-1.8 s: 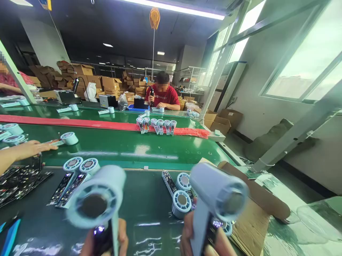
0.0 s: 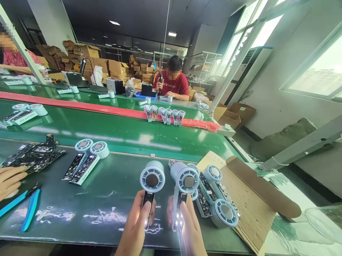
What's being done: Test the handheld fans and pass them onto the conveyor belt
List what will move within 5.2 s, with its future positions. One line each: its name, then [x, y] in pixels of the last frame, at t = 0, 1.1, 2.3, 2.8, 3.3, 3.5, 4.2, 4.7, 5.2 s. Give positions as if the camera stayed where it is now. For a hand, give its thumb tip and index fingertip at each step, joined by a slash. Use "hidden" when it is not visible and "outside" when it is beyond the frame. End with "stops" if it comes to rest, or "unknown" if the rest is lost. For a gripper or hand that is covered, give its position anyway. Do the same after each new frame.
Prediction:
light blue handheld fan: [150, 192] [148, 197] [187, 120] [186, 118] stops
light blue handheld fan: [184, 194] [164, 190] [194, 121] stops
light blue handheld fan: [77, 158] [77, 158] hidden hidden hidden [102, 164] [100, 169] [110, 160] [110, 160]
light blue handheld fan: [90, 162] [90, 162] hidden hidden hidden [114, 176] [115, 179] [119, 171] [119, 171]
light blue handheld fan: [219, 185] [219, 185] [219, 185] [219, 185] [219, 185] [219, 185] [219, 185] [219, 185] [216, 177]
light blue handheld fan: [219, 204] [219, 204] [219, 204] [219, 204] [219, 204] [219, 204] [219, 204] [219, 204] [212, 190]
left hand: [149, 198]/[153, 199] [150, 201]/[141, 214] unknown
right hand: [184, 202]/[173, 188] [166, 210]/[163, 194] [190, 125]/[193, 125] [184, 120]/[187, 121] [162, 137]/[159, 135] [134, 214]/[128, 197] [125, 199]/[110, 187] [163, 202]/[153, 193] [210, 192]/[213, 186]

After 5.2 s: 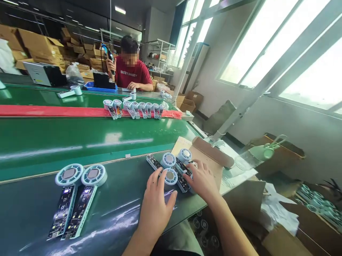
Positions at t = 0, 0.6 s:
light blue handheld fan: [163, 171] [168, 178]
light blue handheld fan: [174, 169] [171, 163]
right hand: [186, 173]/[187, 168] [172, 167]/[181, 167]

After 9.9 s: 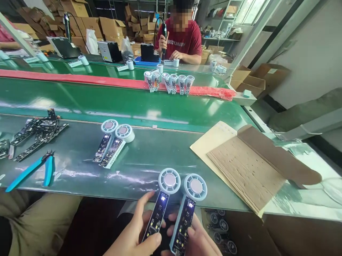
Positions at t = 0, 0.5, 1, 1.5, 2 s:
light blue handheld fan: [162, 203] [162, 211] [163, 211] [166, 209] [166, 209]
light blue handheld fan: [181, 194] [192, 217] [193, 218] [194, 216] [199, 213]
left hand: [161, 228]/[152, 193] [159, 221]/[163, 208] [160, 222]/[164, 211] [164, 221]/[169, 210] [164, 220]/[168, 213]

